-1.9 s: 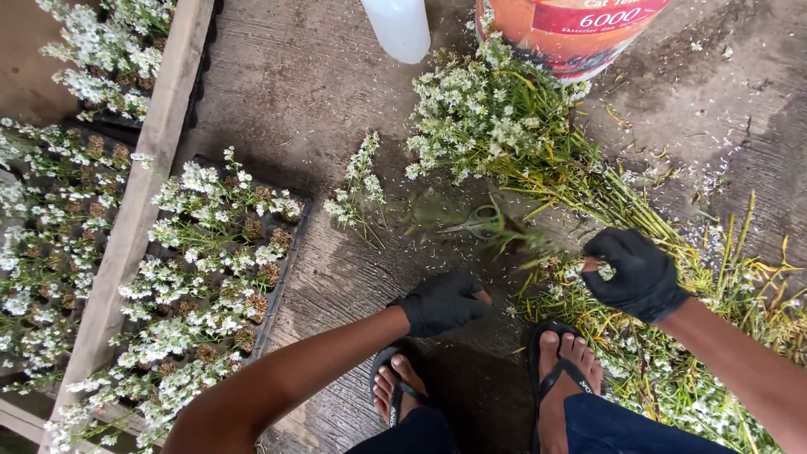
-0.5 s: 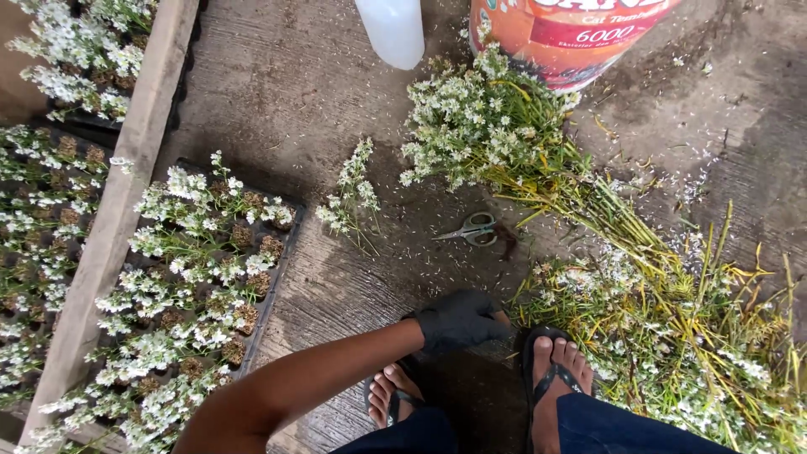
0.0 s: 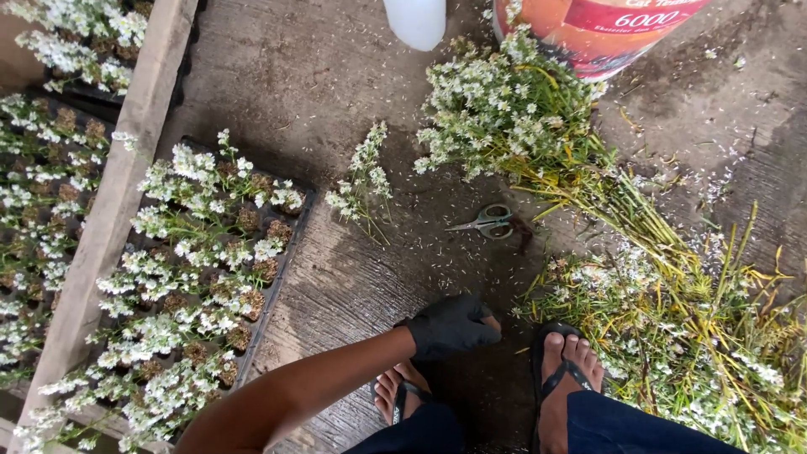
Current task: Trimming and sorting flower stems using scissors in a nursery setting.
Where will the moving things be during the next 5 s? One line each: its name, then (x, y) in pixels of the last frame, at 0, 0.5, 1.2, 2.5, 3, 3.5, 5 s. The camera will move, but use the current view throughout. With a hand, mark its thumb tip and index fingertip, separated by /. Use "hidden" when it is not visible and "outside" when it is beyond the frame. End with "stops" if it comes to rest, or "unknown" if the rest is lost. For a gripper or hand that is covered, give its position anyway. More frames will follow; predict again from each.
long branched yellow stem with white flowers: hidden hidden (556, 174) (568, 148) (564, 117) (555, 117) (551, 50)
left hand: (501, 333)/(501, 328) (486, 341)/(489, 342) (479, 351)/(483, 352) (486, 346)/(488, 340) stops

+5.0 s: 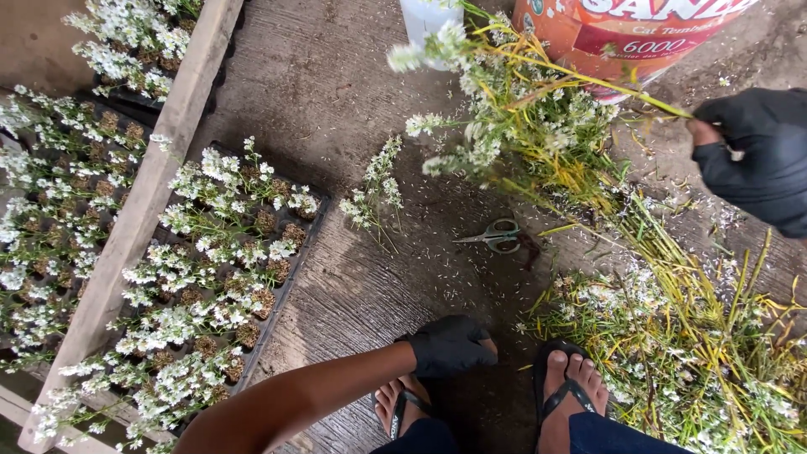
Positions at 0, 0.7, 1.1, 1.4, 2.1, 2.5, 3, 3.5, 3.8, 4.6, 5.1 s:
long branched yellow stem with white flowers: (567, 76) (496, 179) (472, 204) (480, 211) (468, 220) (455, 194) (437, 204) (422, 201) (407, 196) (372, 164) (376, 145)
left hand: (495, 357)/(497, 355) (497, 335)/(497, 333) (509, 267)/(508, 267) (520, 251)/(518, 249) (489, 243)/(489, 245) (468, 220)/(478, 215) (443, 226)/(451, 222) (426, 226)/(434, 222) (411, 217)/(420, 213) (381, 184)/(387, 182) (383, 168)/(394, 160)
right hand: (692, 119)/(693, 129) (573, 245)/(570, 236) (515, 288)/(521, 279) (507, 286)/(518, 278) (578, 244)/(586, 235) (614, 235)/(616, 248) (619, 234)/(623, 245) (620, 236)/(618, 243) (613, 239)/(615, 241) (621, 242)/(618, 236) (613, 242)/(612, 232)

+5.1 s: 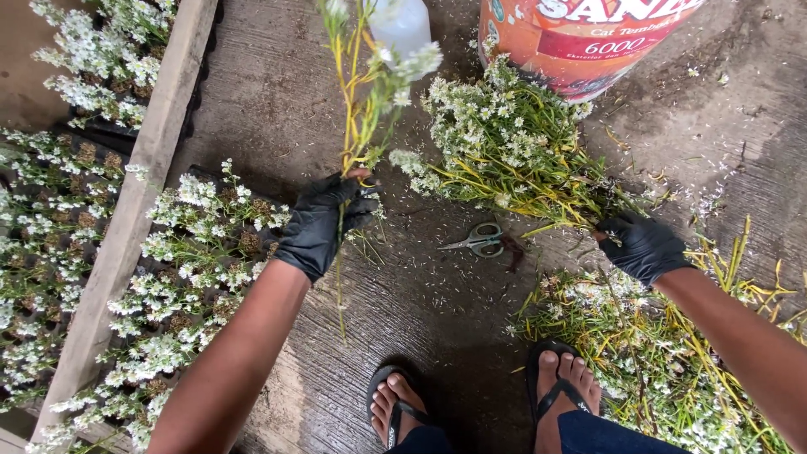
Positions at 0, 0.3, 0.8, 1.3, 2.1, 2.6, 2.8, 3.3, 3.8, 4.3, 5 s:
teal-handled scissors: (477, 241) (477, 241) (477, 241) (466, 245) (482, 254) (478, 280) (490, 289) (472, 267) (430, 293) (399, 294) (402, 296)
long branched yellow stem with white flowers: (348, 158) (360, 163) (348, 174) (326, 184) (318, 191) (327, 194) (327, 194) (332, 197) (339, 195) (349, 194) (352, 197)
left hand: (357, 181)/(368, 171) (368, 191)/(382, 179) (354, 209)/(370, 199) (345, 218)/(359, 198) (332, 228)/(342, 196) (336, 224)/(349, 200) (339, 229)/(347, 204) (356, 234)/(362, 215) (340, 218)/(359, 202) (362, 218)/(374, 209) (364, 215)/(373, 211)
right hand: (596, 236)/(595, 225) (585, 224)/(584, 212) (505, 261)/(503, 248) (488, 257)/(482, 234) (498, 266)/(507, 253) (489, 294)/(499, 281) (500, 302)/(511, 291) (489, 279)/(485, 262) (441, 295)/(440, 296) (404, 294)/(408, 295) (410, 309)/(412, 306)

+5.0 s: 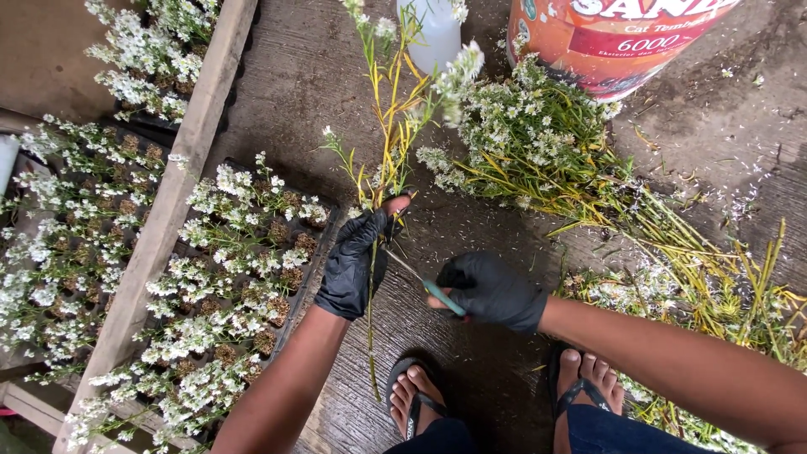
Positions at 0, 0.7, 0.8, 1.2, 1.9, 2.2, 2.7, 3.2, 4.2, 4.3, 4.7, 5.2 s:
teal-handled scissors: (426, 285) (505, 258) (505, 262) hidden hidden hidden (528, 250) (500, 263) (509, 253) (500, 250) (467, 250) (448, 269)
long branched yellow stem with white flowers: (381, 187) (381, 189) (380, 189) (386, 193) (407, 199) (407, 200) (389, 197) (375, 194) (382, 192) (384, 191) (380, 196) (397, 237)
small thin leafy sprig: hidden hidden hidden hidden (437, 191) (430, 225) (452, 283) (454, 270) stops
left hand: (392, 204)/(400, 202) (389, 213)/(392, 205) (389, 215)/(391, 206) (392, 219)/(393, 210) (403, 233)/(417, 225) (411, 240)/(422, 221) (404, 232)/(409, 215) (399, 231)/(400, 214) (387, 220)/(393, 214) (388, 221)/(391, 211) (382, 224)/(396, 223) (395, 268)/(412, 270)
right hand: (433, 299)/(435, 297) (527, 260)/(514, 243) (523, 262)/(515, 245) (458, 241)/(458, 237) (427, 209)/(429, 214) (437, 208)/(443, 215) (451, 277)/(457, 269) (506, 273)/(509, 262) (521, 273)/(524, 256) (512, 271)/(512, 255) (472, 268)/(469, 257) (452, 282)/(452, 281)

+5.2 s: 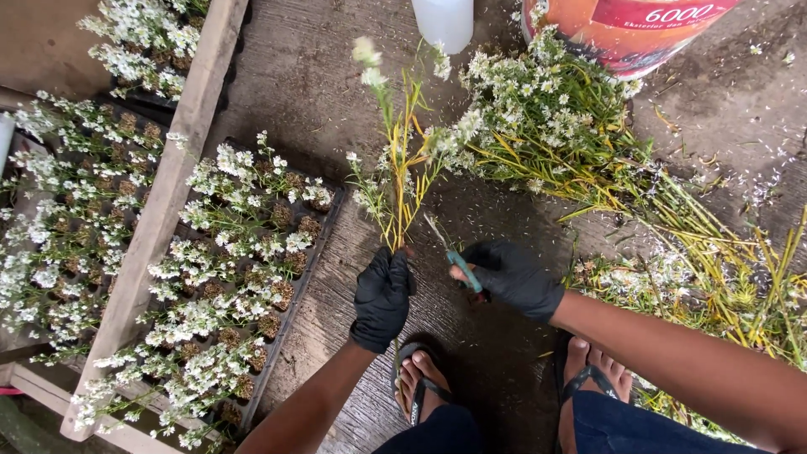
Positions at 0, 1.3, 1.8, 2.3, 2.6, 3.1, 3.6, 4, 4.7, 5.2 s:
teal-handled scissors: (453, 255) (456, 269) (459, 283) (459, 278) (459, 279) (460, 283) (465, 290) (468, 284) (447, 299) (449, 301)
long branched yellow stem with white flowers: (400, 221) (409, 241) (411, 246) (412, 248) (414, 249) (418, 256) (419, 263) (409, 258) (412, 257) (426, 258)
short white flower sprig: hidden hidden hidden hidden hidden (464, 204) (473, 224) stops
left hand: (397, 253)/(414, 256) (403, 278)/(419, 280) (406, 280)/(420, 291) (408, 282)/(421, 292) (410, 283)/(422, 294) (415, 292)/(426, 299) (416, 299)/(427, 306) (404, 291)/(420, 298) (422, 291)/(408, 279) (422, 295)/(390, 254)
right hand: (456, 268)/(456, 267) (458, 278)/(459, 281) (464, 295)/(463, 296) (462, 289)/(463, 292) (460, 290)/(461, 294) (458, 297)/(465, 305) (466, 301)/(470, 307) (470, 294)/(473, 296) (454, 321)/(463, 294) (456, 321)/(468, 302)

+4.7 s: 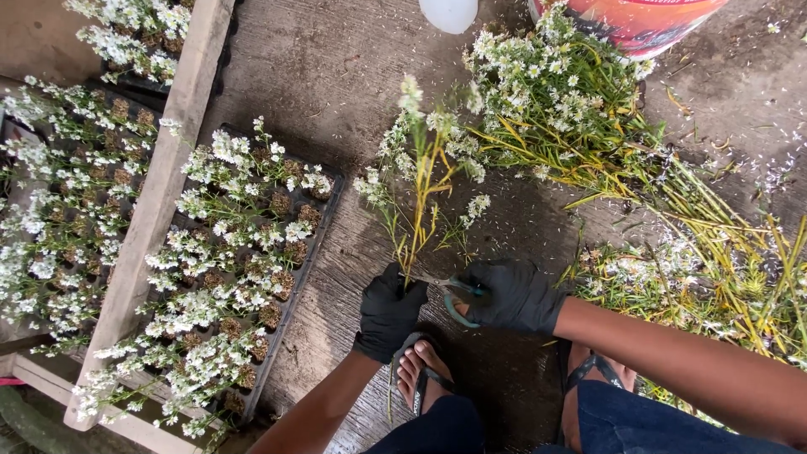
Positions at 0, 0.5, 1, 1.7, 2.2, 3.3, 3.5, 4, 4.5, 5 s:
teal-handled scissors: (450, 289) (452, 290) (459, 295) (498, 300) (505, 281) (471, 221) (472, 224) stops
long branched yellow stem with white flowers: (414, 246) (428, 246) (435, 251) (402, 236) (398, 229) (417, 232) (418, 235) stops
left hand: (424, 280)/(410, 268) (424, 284)/(391, 243) (428, 290)/(399, 249) (403, 273)/(399, 264) (401, 268)/(399, 257) (411, 275)/(411, 271) stops
right hand: (457, 310)/(466, 283) (459, 310)/(471, 291) (468, 311)/(480, 301) (505, 313)/(519, 296) (514, 294)/(521, 276) (477, 243)/(489, 214) (477, 245)/(489, 222) stops

